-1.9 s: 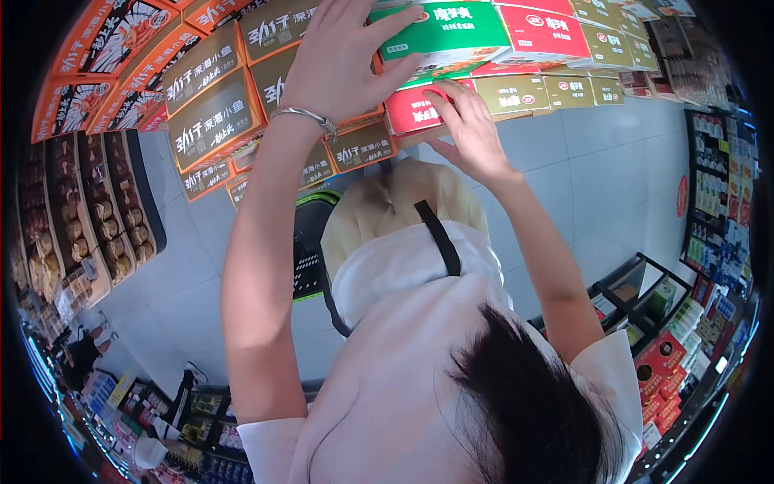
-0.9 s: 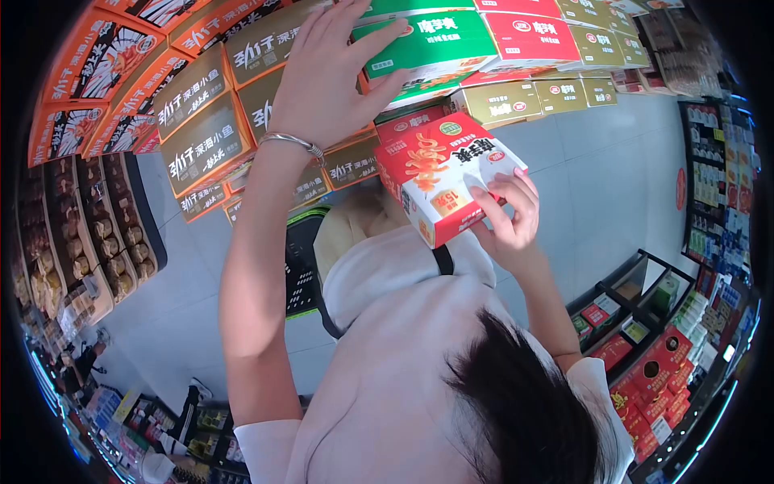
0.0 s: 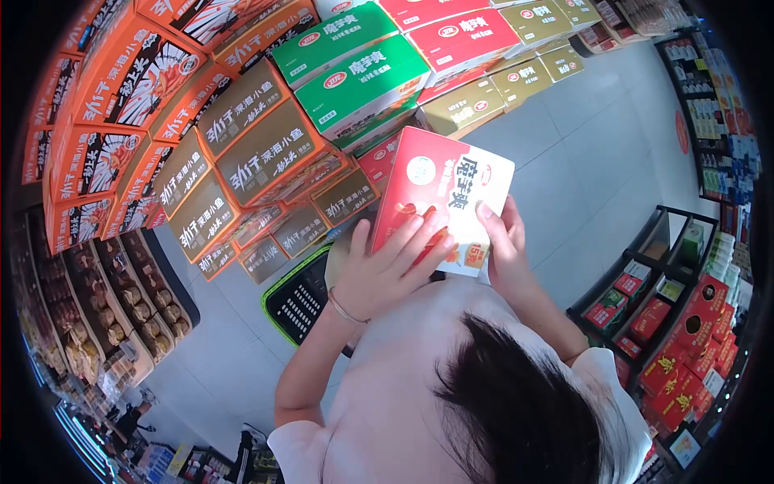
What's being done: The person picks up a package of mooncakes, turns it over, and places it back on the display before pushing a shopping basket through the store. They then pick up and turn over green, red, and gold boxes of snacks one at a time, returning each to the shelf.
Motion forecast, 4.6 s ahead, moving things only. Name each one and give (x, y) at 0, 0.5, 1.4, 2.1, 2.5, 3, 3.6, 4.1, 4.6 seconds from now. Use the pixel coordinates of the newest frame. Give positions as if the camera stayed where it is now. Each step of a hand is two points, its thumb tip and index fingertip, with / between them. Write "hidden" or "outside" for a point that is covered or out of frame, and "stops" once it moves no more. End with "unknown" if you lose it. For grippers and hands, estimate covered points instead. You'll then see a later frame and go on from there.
red and white snack box: (443, 200) (387, 200) (413, 229) (421, 229) (402, 206) (389, 166) (388, 159) (385, 149) (391, 147)
left hand: (432, 266)/(446, 241) (383, 253)/(349, 208) (405, 280)/(378, 223) (385, 267)/(363, 204) (365, 200)/(377, 164) (383, 238)/(383, 205) (385, 231)/(384, 201) (381, 228)/(378, 196) (381, 226)/(378, 198)
right hand: (483, 207)/(476, 188) (496, 207)/(500, 160) (471, 228)/(479, 174) (435, 244)/(430, 204) (419, 210)/(403, 186) (403, 170)/(381, 147) (397, 156)/(381, 141) (397, 157)/(378, 136) (421, 174)/(419, 164)

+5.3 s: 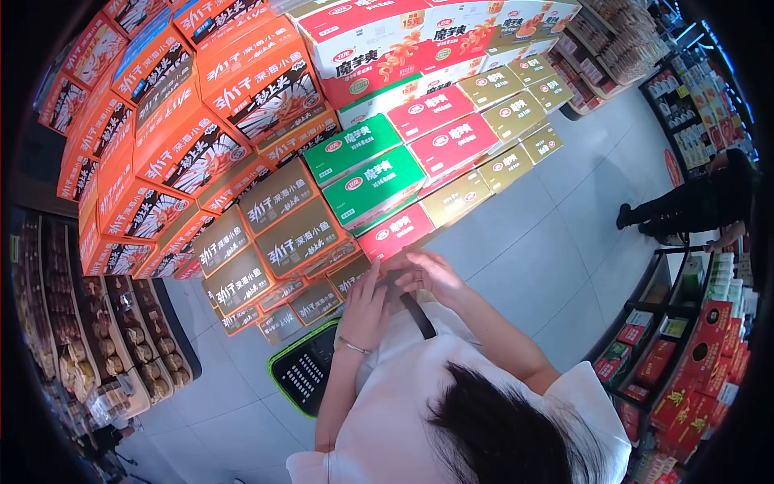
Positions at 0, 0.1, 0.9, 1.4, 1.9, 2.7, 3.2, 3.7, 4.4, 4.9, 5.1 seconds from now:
left hand: (387, 308)/(385, 289) (387, 308)/(386, 291) (387, 310)/(385, 289) (387, 307)/(387, 292) (389, 299)/(385, 293) stops
right hand: (411, 252)/(398, 256) (413, 257)/(403, 258) (409, 269)/(403, 254) (396, 285)/(394, 271) (395, 290)/(392, 274) (396, 294)/(390, 277) (401, 283)/(405, 243) (412, 279)/(409, 237) (408, 283)/(409, 241) stops

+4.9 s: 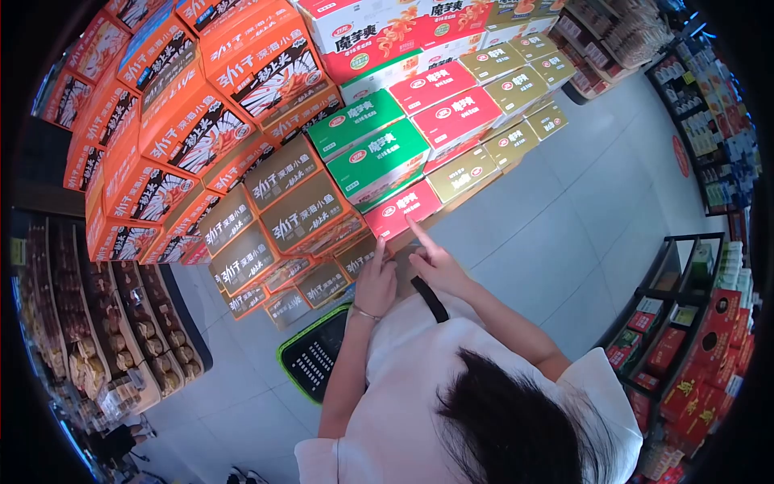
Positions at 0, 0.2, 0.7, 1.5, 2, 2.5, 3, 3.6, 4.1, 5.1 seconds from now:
left hand: (392, 274)/(394, 268) (392, 274)/(393, 267) (393, 275)/(393, 268) (397, 281)/(398, 272) (399, 275)/(398, 260) (397, 270)/(396, 255) (399, 265)/(394, 250) (398, 267)/(393, 254) stops

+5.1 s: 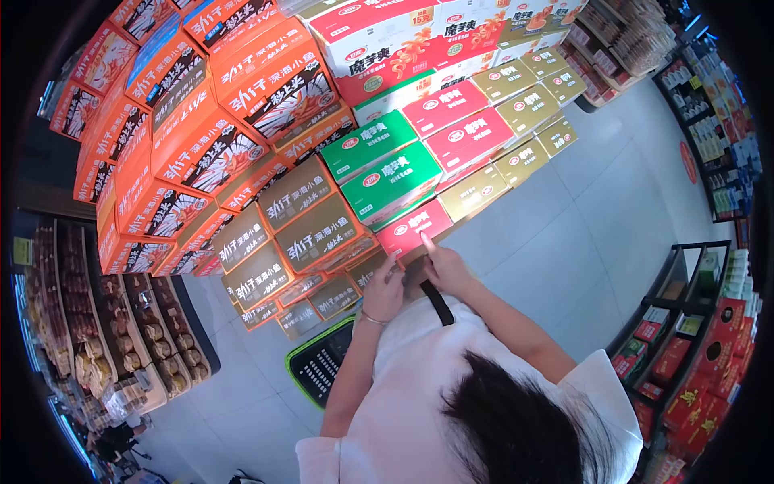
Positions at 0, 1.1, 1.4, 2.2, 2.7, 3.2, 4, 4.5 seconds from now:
left hand: (398, 281)/(403, 275) (399, 285)/(401, 278) (396, 285)/(402, 276) (396, 286)/(401, 280) (398, 288)/(403, 276) (352, 267)/(349, 254) (321, 263)/(305, 247) (325, 261)/(305, 247)

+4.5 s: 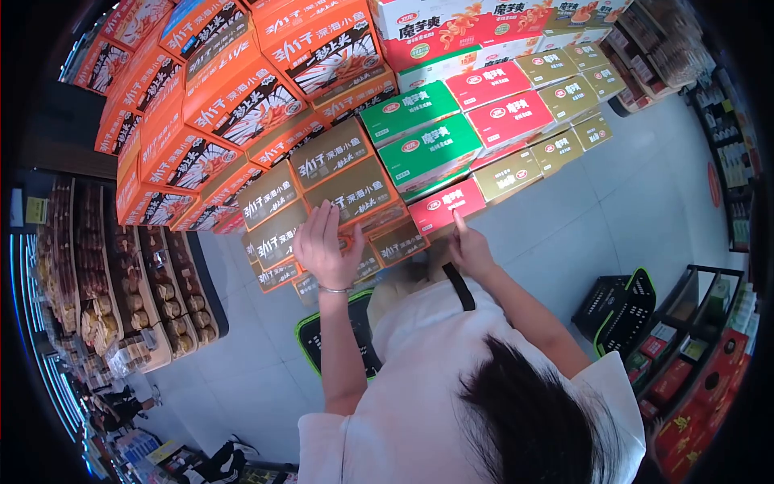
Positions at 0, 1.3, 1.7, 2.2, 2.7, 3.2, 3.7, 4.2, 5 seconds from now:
left hand: (353, 224)/(336, 207) (350, 224)/(335, 206) (351, 225)/(334, 208) (351, 226)/(334, 206) (352, 228)/(334, 208) (348, 221)/(330, 200) (360, 222)/(331, 181) stops
right hand: (453, 240)/(456, 212) (454, 242)/(455, 210) (450, 239)/(455, 206) (451, 239)/(457, 204) (443, 237)/(437, 208) (424, 213)/(411, 192) (428, 209)/(412, 185) (509, 154)/(515, 106) (485, 161)/(483, 108)

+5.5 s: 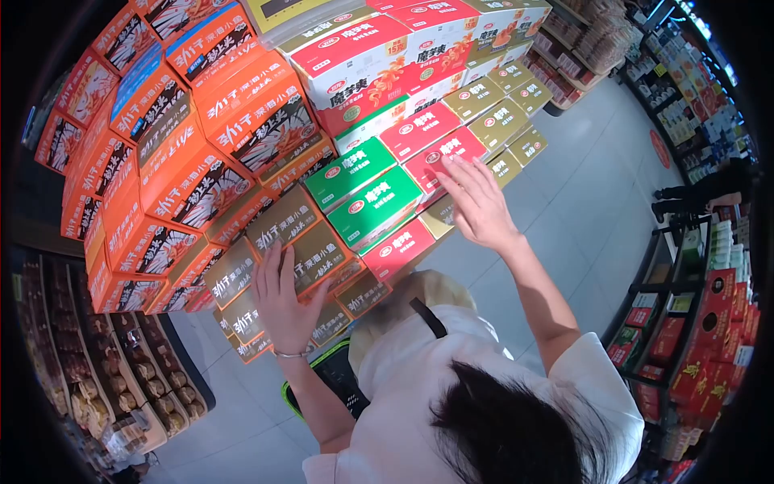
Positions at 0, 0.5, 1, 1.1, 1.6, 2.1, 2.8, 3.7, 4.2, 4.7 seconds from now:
gold and white snack box: (527, 146) (527, 146) (528, 150) (530, 151) (532, 157) (556, 178) (457, 186) (299, 174) (305, 190) (302, 183)
left hand: (322, 281)/(289, 248) (322, 281)/(289, 248) (322, 280)/(288, 247) (321, 281)/(288, 248) (321, 281)/(288, 248) (322, 283)/(287, 248) (357, 291)/(295, 188) (297, 224)/(260, 181) (310, 234)/(276, 192) (316, 232)/(259, 181)
right hand: (460, 206)/(442, 174) (538, 170)/(535, 135) (529, 171)/(521, 142) (531, 171)/(522, 145) (538, 178)/(534, 154) (561, 197)/(579, 187) (497, 223)/(514, 141) (335, 217)/(329, 159) (342, 215)/(334, 152) (337, 208)/(333, 147)

